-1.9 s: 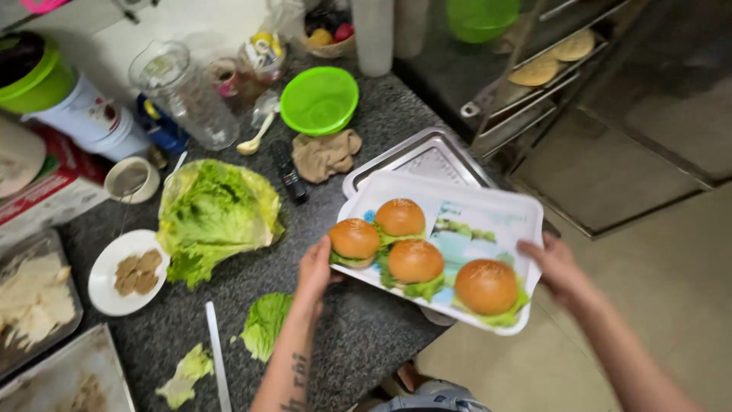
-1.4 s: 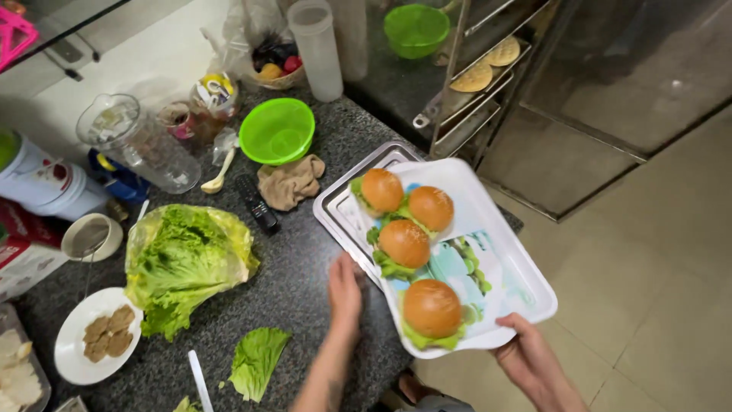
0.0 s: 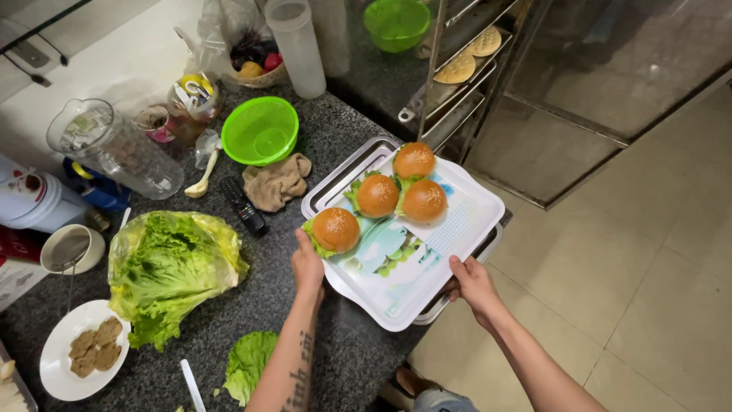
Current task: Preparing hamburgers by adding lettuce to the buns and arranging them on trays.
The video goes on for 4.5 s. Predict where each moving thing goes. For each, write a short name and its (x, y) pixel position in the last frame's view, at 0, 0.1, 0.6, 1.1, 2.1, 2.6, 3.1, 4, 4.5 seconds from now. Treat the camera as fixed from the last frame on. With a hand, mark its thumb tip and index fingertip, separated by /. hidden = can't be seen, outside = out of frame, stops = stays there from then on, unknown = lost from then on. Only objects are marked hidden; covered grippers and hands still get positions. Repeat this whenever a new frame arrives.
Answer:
white patterned plastic tray: (405, 237) (405, 234) (402, 233) (392, 230) stops
sesame hamburger bun: (423, 201) (424, 198) (419, 201) (419, 201) (255, 307) (205, 371) (214, 364) outside outside
small wilted lettuce piece: (401, 200) (402, 197) (398, 200) (399, 203) (242, 327) (189, 407) (212, 404) outside outside
left hand: (299, 228)/(322, 246) (300, 229)/(324, 247) (300, 239)/(322, 255) (293, 269)/(297, 267) (212, 318)/(218, 302) outside/(149, 402) outside outside outside
right hand: (454, 259)/(450, 267) (453, 255)/(448, 263) (446, 258)/(453, 275) (411, 194)/(445, 191) (264, 338)/(243, 269) (224, 382)/(182, 334) (218, 372)/(188, 337) outside outside

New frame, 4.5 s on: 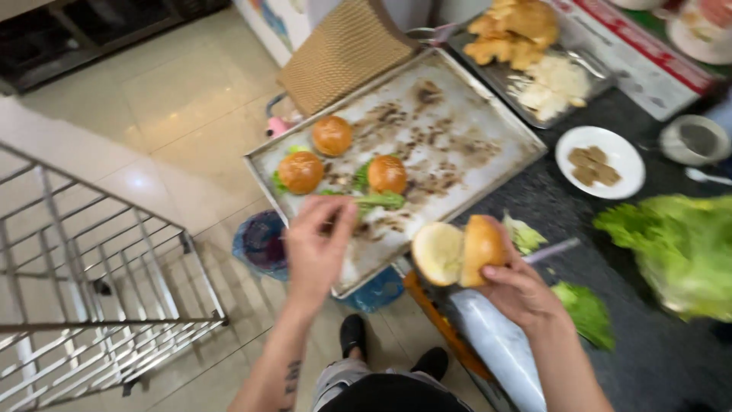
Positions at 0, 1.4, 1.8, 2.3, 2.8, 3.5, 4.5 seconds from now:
sesame hamburger bun: (463, 252) (648, 316) outside outside outside outside outside
green lettuce leaf piece: (584, 314) (584, 314) (597, 296) (582, 311) outside (725, 388) outside
left hand: (352, 208)/(356, 206) (423, 203)/(431, 185) (595, 297)/(601, 267) (602, 328)/(595, 313) outside outside outside
right hand: (486, 271)/(489, 215) (670, 354)/(682, 309) outside outside outside outside outside

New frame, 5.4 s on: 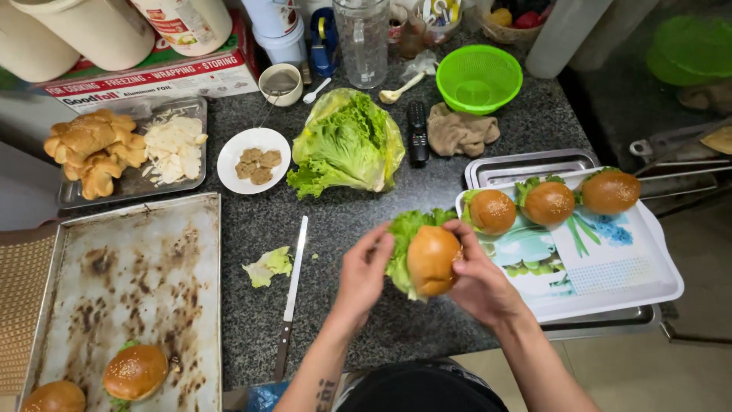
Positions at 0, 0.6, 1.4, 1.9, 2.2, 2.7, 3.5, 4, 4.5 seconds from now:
sesame hamburger bun: (431, 259) (461, 270) (525, 295) (525, 300) (528, 303) (521, 288) stops
green lettuce leaf piece: (407, 244) (445, 253) (522, 275) (523, 278) (521, 280) (507, 248) stops
large lettuce leaf: hidden hidden hidden hidden hidden hidden (312, 160) (319, 178) (312, 176)
left hand: (388, 236)/(388, 224) (404, 240)/(396, 219) (438, 264)/(433, 250) (437, 265)/(431, 252) (429, 264)/(423, 252) (377, 251)/(376, 243) (330, 169)/(327, 154) (338, 205)/(346, 187) (343, 198)/(338, 170)
right hand: (456, 265)/(446, 223) (474, 276)/(504, 223) (531, 293)/(573, 253) (538, 299)/(558, 255) (538, 310)/(549, 249) (525, 249)/(533, 208) (373, 187)/(391, 172) (372, 184)/(389, 175) (338, 162)/(370, 108)

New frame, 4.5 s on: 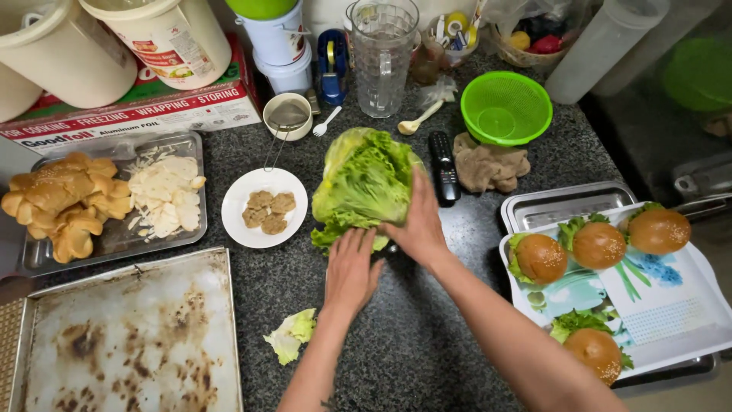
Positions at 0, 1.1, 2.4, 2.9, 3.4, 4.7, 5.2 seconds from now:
head of lettuce in plastic bag: (368, 183) (372, 166) (374, 168) (373, 169) (377, 168) (380, 152) (380, 152)
large lettuce leaf: (343, 237) (343, 207) (350, 210) (349, 211) (350, 208) (383, 229) (434, 274)
left hand: (380, 261)/(373, 229) (376, 222)/(378, 208) (387, 241)/(394, 219) (390, 230)/(400, 215) (389, 223)/(400, 215) (362, 188)/(342, 196) (350, 286)/(330, 277)
right hand: (378, 225)/(415, 162) (383, 189)/(405, 148) (382, 187)/(408, 153) (384, 188)/(408, 154) (391, 184)/(417, 154) (448, 159)/(416, 160) (424, 253)/(423, 234)

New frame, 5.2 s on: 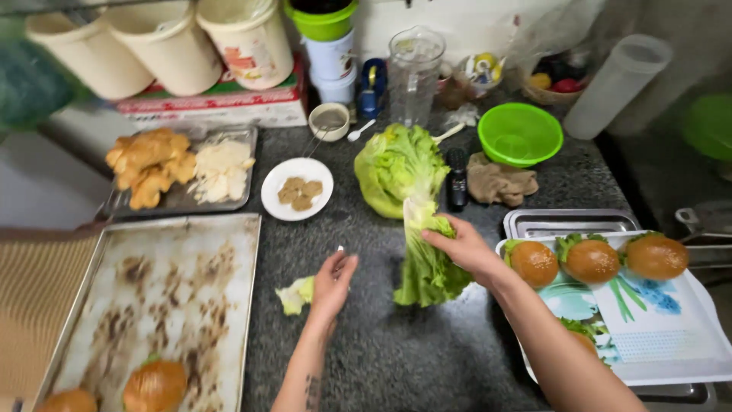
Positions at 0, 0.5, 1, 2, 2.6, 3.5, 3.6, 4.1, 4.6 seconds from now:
large lettuce leaf: (428, 257) (408, 293) (392, 304) (397, 299) (397, 298) (394, 294) (393, 294) (402, 302) (392, 306)
long knife with dark handle: (339, 254) (342, 336) (334, 326) (345, 348) (342, 335) (329, 371) (333, 367) (290, 403) (281, 407)
pale lettuce stem piece: hidden hidden hidden hidden hidden (359, 289) (359, 289) (347, 269) (349, 270)
left hand: (356, 258)/(342, 254) (323, 384)/(309, 356) (326, 366)/(318, 363) (358, 381)/(349, 384) (357, 368)/(353, 354) outside outside outside (341, 376)/(338, 372)
right hand: (420, 237)/(423, 224) (393, 348)/(390, 311) (405, 302)/(406, 281) (380, 315)/(383, 278) (373, 319)/(382, 280) (372, 319)/(380, 279) (370, 318)/(380, 277) (399, 286)/(417, 244) (401, 301)/(398, 295)

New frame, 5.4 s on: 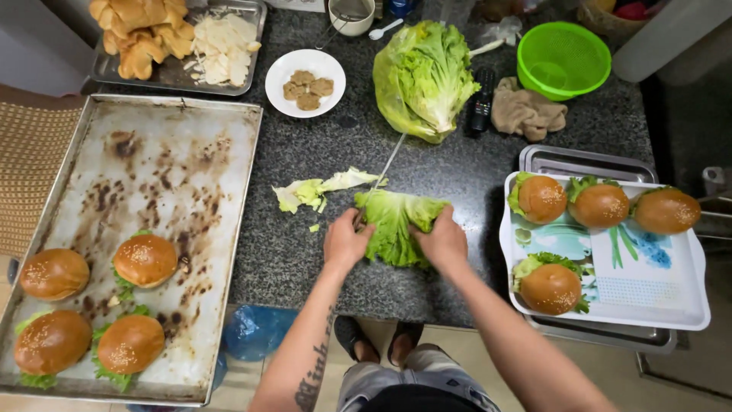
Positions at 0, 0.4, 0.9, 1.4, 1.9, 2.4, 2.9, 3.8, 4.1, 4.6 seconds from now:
long knife with dark handle: (377, 185) (380, 183) (383, 185) (397, 244) (389, 258) (393, 260) (395, 260) (393, 262) (387, 279) (384, 283)
left hand: (374, 229)/(364, 221) (366, 231)/(359, 221) (369, 228)/(358, 218) (390, 304)/(378, 301) (379, 315)/(369, 316) (384, 317)/(375, 319) (383, 316)/(374, 315) (384, 320)/(372, 321) (369, 359)/(359, 357) (360, 371)/(349, 367)
right hand: (406, 231)/(439, 216) (407, 254)/(405, 249) (402, 259)/(397, 242) (398, 262)/(401, 243) (399, 262)/(397, 240) (401, 260)/(404, 240) (402, 261)/(407, 242) (400, 262)/(404, 243) stops

